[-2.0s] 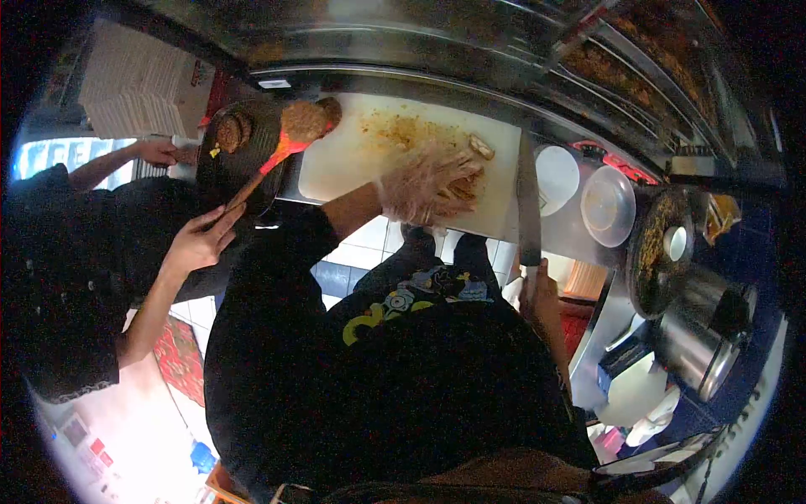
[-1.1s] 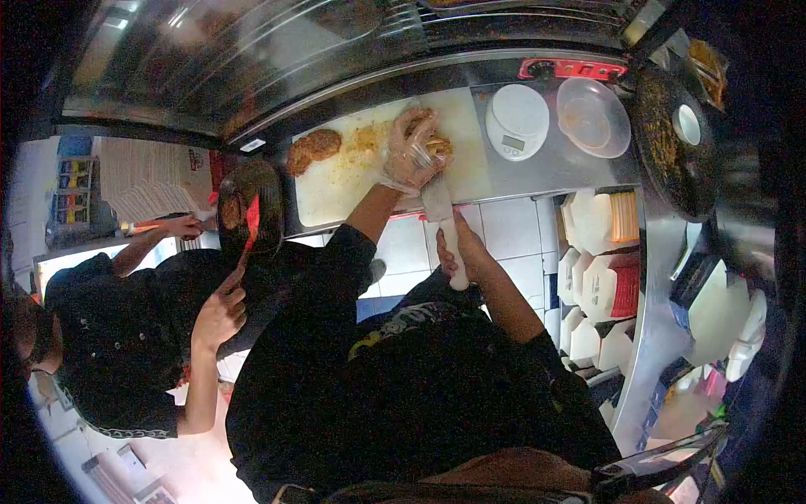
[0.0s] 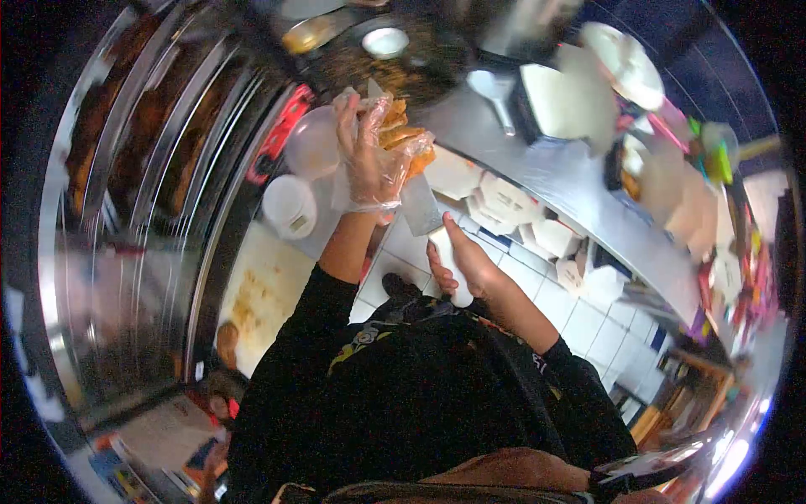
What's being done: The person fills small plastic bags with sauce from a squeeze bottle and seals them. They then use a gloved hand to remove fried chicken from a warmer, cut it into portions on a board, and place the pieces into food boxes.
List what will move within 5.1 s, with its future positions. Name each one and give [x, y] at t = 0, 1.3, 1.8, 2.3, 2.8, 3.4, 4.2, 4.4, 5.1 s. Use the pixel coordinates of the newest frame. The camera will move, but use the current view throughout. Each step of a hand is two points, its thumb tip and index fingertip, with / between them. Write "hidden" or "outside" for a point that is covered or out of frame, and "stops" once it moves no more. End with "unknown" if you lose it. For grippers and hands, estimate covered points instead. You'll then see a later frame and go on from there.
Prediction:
large white-handled knife: [418, 202] [677, 229] [714, 218] [476, 157] [275, 281] [293, 318] [271, 274] [280, 290] [260, 268]
sliced fried chicken pieces: [402, 136] [656, 204] [656, 204] hidden hidden hidden hidden hidden hidden
left hand: [417, 148]/[383, 102] [695, 188]/[690, 181] [687, 183]/[681, 162] [452, 204]/[414, 169] [266, 335]/[255, 335] [246, 375]/[244, 376] [274, 392]/[273, 393] [274, 386]/[272, 388] [273, 270]/[248, 267]
right hand: [449, 215]/[437, 263] [673, 249]/[656, 259] [703, 249]/[688, 249] [516, 188]/[518, 177] [320, 269]/[320, 252] [302, 289]/[317, 273] [296, 262]/[303, 252] [304, 271]/[316, 255] [289, 254]/[282, 236]

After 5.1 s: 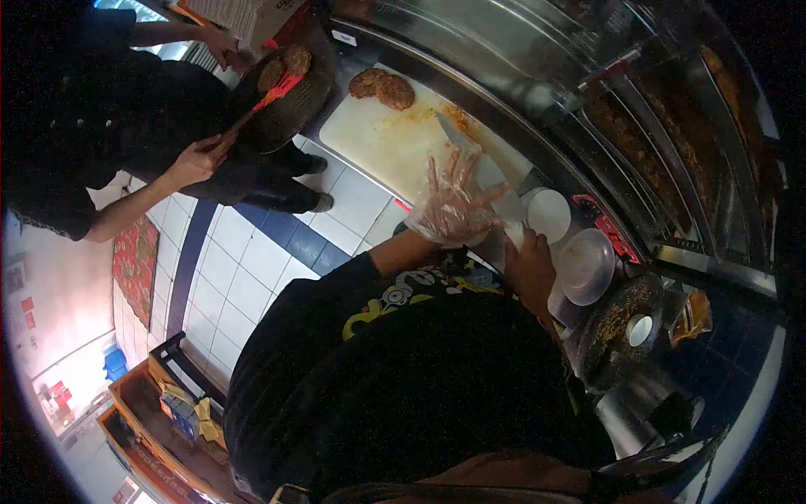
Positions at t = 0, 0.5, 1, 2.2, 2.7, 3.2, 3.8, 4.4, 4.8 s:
large white-handled knife: [496, 192] [510, 223] [461, 147] [466, 202] [446, 189] [439, 197] [443, 192] [442, 188] [423, 196]
pair of brown meat patties: [383, 88] [383, 88] [389, 91] [416, 158] [422, 167] stops
left hand: [497, 221]/[505, 187] [457, 157]/[459, 134] [385, 84]/[373, 78] [408, 157]/[392, 152] [391, 152]/[385, 147] [427, 139]/[413, 134] [428, 129]/[414, 125] [427, 137]/[416, 132] [408, 147]/[397, 143]
right hand: [509, 243]/[526, 236] [532, 281]/[538, 279] [479, 179]/[488, 190] [499, 256]/[491, 265] [473, 232]/[470, 250] [458, 230]/[460, 242] [462, 226]/[467, 240] [457, 222]/[466, 224] [450, 231]/[455, 240]

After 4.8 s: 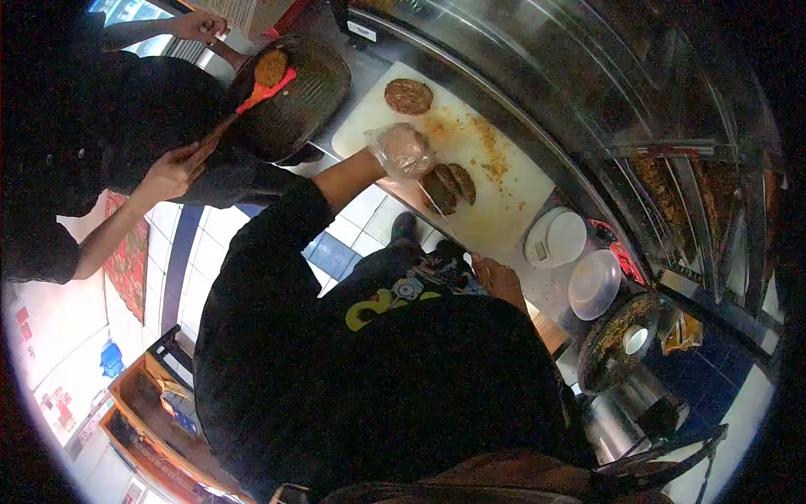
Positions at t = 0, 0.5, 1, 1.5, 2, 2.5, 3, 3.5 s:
large white-handled knife: [443, 217] [447, 215] [455, 218] [470, 246] [446, 252] [473, 443] outside outside
pair of brown meat patties: [448, 188] [448, 188] [448, 188] [459, 188] [474, 209] [513, 453] outside outside
left hand: [429, 161]/[416, 156] [440, 161]/[430, 153] [423, 178]/[435, 166] [443, 207]/[480, 202] [462, 232]/[500, 213] [495, 457]/[517, 467] outside outside
right hand: [473, 258]/[474, 262] [475, 256]/[481, 265] [472, 244]/[474, 254] [490, 279]/[462, 298] [454, 271]/[423, 296] [459, 450]/[432, 450] outside outside

